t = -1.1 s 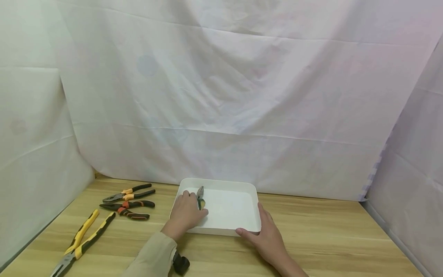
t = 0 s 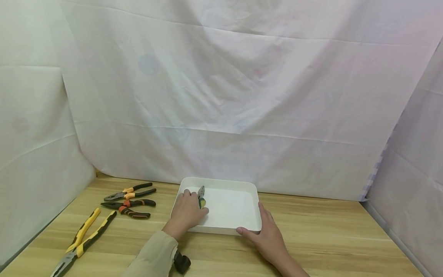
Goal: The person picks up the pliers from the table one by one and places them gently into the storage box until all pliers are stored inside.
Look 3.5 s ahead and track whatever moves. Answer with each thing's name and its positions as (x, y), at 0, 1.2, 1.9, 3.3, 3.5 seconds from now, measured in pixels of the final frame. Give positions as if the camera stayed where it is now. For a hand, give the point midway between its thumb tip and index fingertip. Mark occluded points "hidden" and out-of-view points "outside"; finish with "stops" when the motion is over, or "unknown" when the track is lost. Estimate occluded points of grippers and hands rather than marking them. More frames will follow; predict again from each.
left hand: (200, 210) (204, 198) (208, 199) (193, 197) unknown

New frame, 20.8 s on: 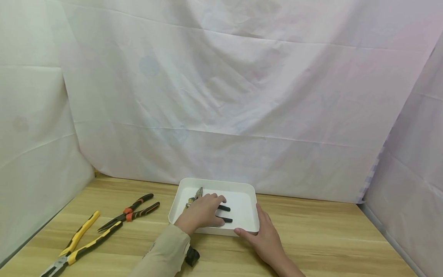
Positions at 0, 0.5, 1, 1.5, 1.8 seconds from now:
left hand: (224, 216) (224, 214) (228, 212) (216, 212) (202, 217)

